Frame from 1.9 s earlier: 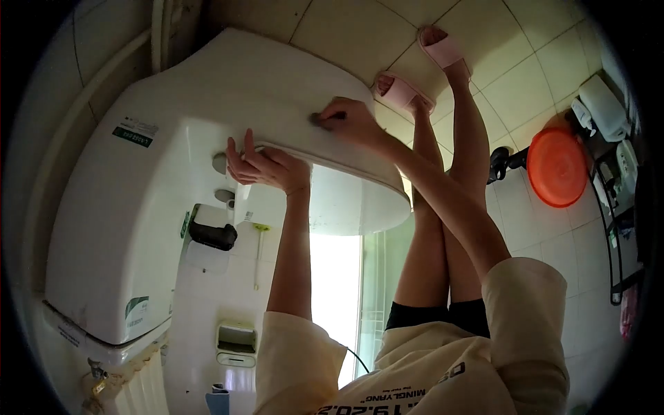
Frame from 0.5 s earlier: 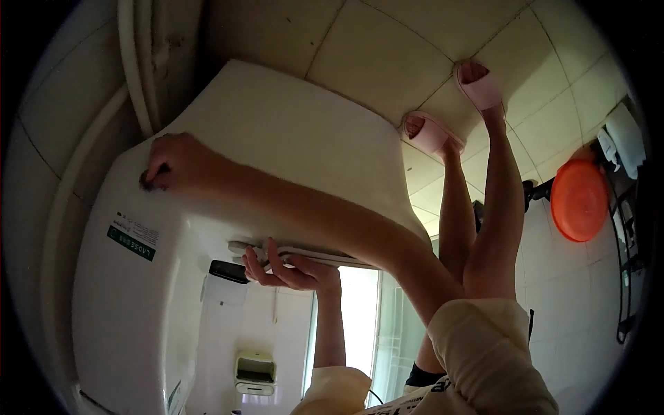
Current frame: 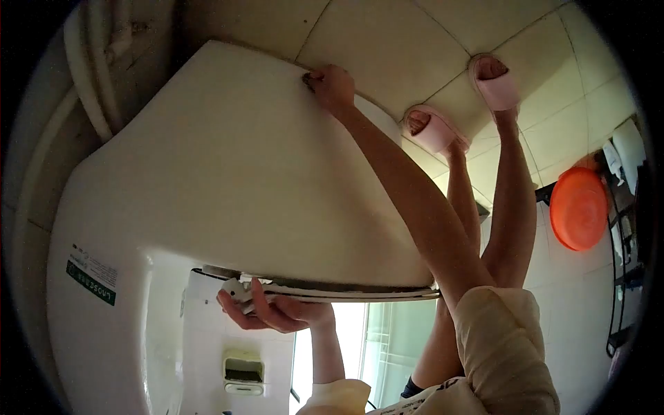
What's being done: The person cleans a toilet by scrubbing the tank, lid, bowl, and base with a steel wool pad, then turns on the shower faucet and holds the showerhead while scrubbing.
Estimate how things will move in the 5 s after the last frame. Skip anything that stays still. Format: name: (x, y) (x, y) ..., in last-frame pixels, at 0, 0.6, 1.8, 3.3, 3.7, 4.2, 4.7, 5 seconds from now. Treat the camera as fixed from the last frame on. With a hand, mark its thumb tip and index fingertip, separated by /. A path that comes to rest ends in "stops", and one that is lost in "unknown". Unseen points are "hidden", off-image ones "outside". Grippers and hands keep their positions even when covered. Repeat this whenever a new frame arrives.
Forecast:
steel wool pad: (309, 81) (246, 131) (363, 197) (409, 219) (416, 213) (395, 124) (397, 166) (402, 176)
left hand: (277, 309)/(257, 280) (278, 311)/(244, 283) (281, 309)/(241, 288) (274, 309)/(252, 290) (290, 321)/(275, 313) (446, 285)/(453, 270) (445, 286)/(441, 275) (449, 284)/(444, 273)
right hand: (305, 76)/(309, 78) (257, 133)/(260, 131) (378, 204)/(379, 204) (412, 224)/(417, 229) (421, 217)/(421, 214) (396, 126)/(395, 127) (400, 168)/(400, 168) (405, 181)/(405, 177)

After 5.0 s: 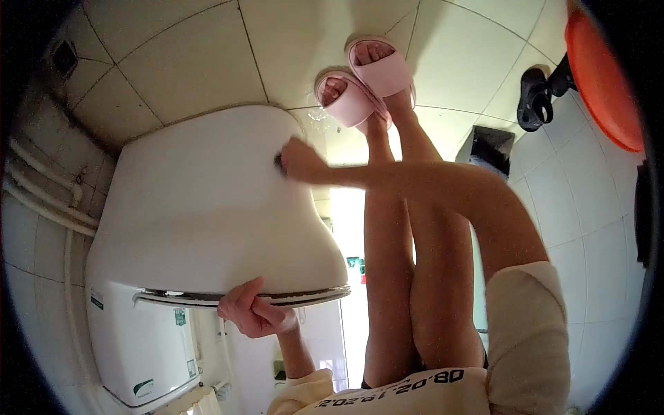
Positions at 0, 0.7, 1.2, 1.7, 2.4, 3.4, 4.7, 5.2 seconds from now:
steel wool pad: (280, 163) (266, 220) (265, 274) (329, 242) (327, 231) (303, 140) (272, 296) (237, 295)
left hand: (253, 299)/(256, 284) (249, 301)/(245, 285) (253, 300)/(250, 285) (259, 295)/(266, 288) (347, 300)/(362, 300) (351, 284)/(348, 288) (279, 306)/(264, 302) (299, 295)/(266, 290)
right hand: (285, 166)/(289, 161) (277, 220)/(279, 219) (276, 277)/(280, 271) (334, 248)/(337, 240) (326, 233)/(329, 231) (303, 142)/(303, 142) (286, 298)/(280, 299) (246, 298)/(242, 296)

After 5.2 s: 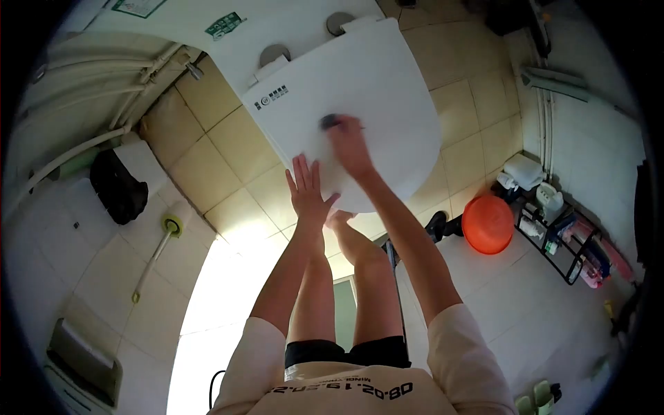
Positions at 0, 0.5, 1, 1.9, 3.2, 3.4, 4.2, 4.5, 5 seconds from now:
steel wool pad: (329, 122) (293, 101) (241, 69) (308, 41) (383, 19) (370, 40) (344, 54) (270, 125) (415, 157)
right hand: (333, 134)/(332, 129) (301, 109)/(300, 109) (251, 66)/(247, 66) (313, 50)/(310, 34) (382, 26)/(390, 20) (372, 47)/(377, 43) (352, 66)/(350, 62) (281, 137)/(279, 134) (423, 165)/(421, 160)

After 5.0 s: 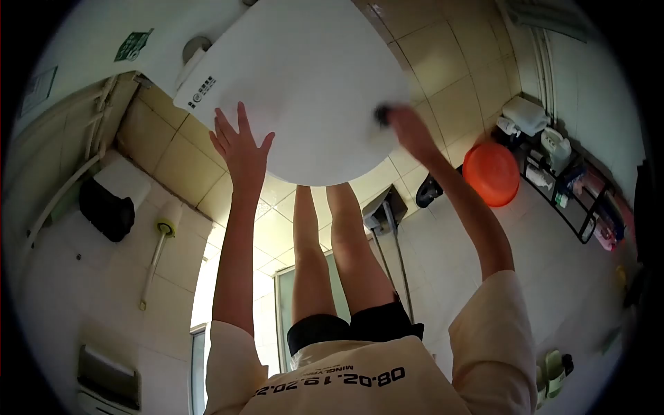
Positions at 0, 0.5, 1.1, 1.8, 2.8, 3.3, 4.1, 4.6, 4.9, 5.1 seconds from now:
steel wool pad: (383, 115) (371, 146) (275, 4) outside (173, 33) outside (138, 97) hidden (140, 50) (92, 51)
left hand: (270, 133)/(241, 103) (266, 126)/(238, 87) (264, 125)/(230, 76) (263, 126)/(232, 77) (243, 116)/(234, 81) (259, 124)/(236, 74) (249, 116)/(233, 88) (252, 121)/(234, 95) stops
right hand: (394, 122)/(390, 117) (377, 155)/(378, 147) (283, 12)/(284, 3) outside (181, 35)/(179, 30) outside (147, 94)/(144, 93) (43, 104)/(28, 129) (153, 44)/(147, 48) (105, 40)/(90, 51)

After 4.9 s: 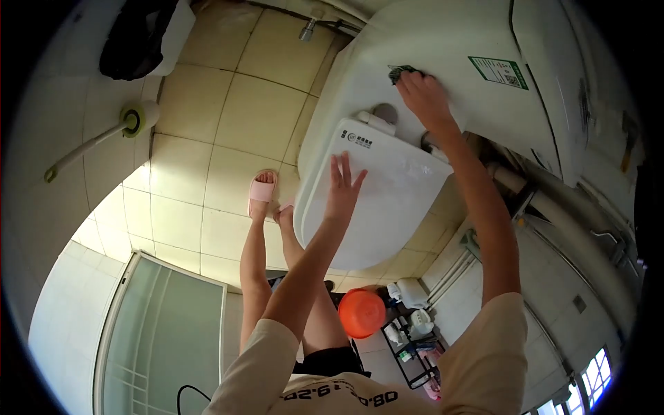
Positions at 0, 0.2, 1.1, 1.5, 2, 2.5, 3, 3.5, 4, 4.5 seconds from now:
steel wool pad: (400, 75) (458, 81) (443, 130) (401, 131) (420, 229) (384, 257) (389, 267) (460, 302) (546, 256) (572, 194)
white toilet lid and seat: (371, 195) (371, 195) (371, 195) (371, 195) (371, 195) (371, 195) (371, 195) (427, 261) (499, 210) (505, 143)
left hand: (347, 191)/(363, 169) (349, 191)/(366, 168) (346, 196)/(381, 168) (346, 199)/(379, 169) (297, 233)/(289, 218) (296, 235)/(292, 229) (293, 239)/(293, 240) (354, 278)/(338, 279) (485, 228)/(452, 233) (510, 106)/(488, 108)
right hand: (408, 90)/(404, 84) (462, 100)/(461, 86) (441, 138)/(443, 132) (409, 132)/(410, 134) (422, 230)/(419, 231) (387, 255)/(384, 255) (392, 265)/(389, 265) (466, 304)/(461, 304) (554, 266)/(549, 253) (576, 204)/(571, 196)

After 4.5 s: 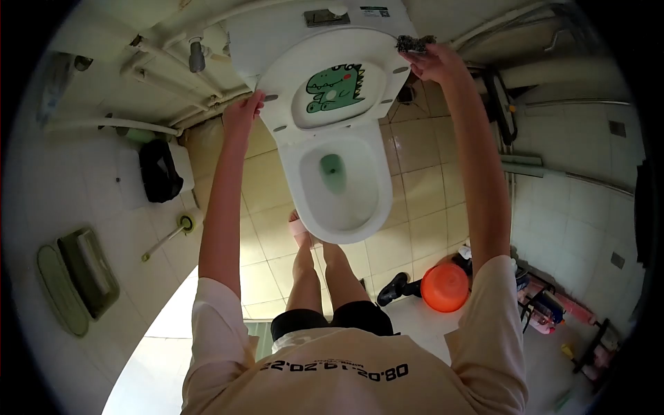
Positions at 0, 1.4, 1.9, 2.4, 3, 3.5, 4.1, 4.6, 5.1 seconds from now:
steel wool pad: (414, 45) (287, 180) (308, 228) (312, 222) (380, 157) (379, 156) (322, 132) (379, 140) (367, 224)
white toilet lid and seat: (334, 83) (314, 84) stops
left hand: (261, 93)/(265, 100) (267, 232)/(270, 226) (279, 236)/(283, 232) (286, 229)/(289, 225) (311, 223)/(314, 219) (324, 213)/(327, 210) stops
right hand: (425, 45)/(416, 47) (295, 187)/(293, 181) (311, 237)/(308, 232) (314, 231)/(311, 228) (384, 166)/(383, 160) (383, 161)/(383, 155) (318, 140)/(318, 137) (378, 148)/(378, 144) (365, 231)/(368, 225)

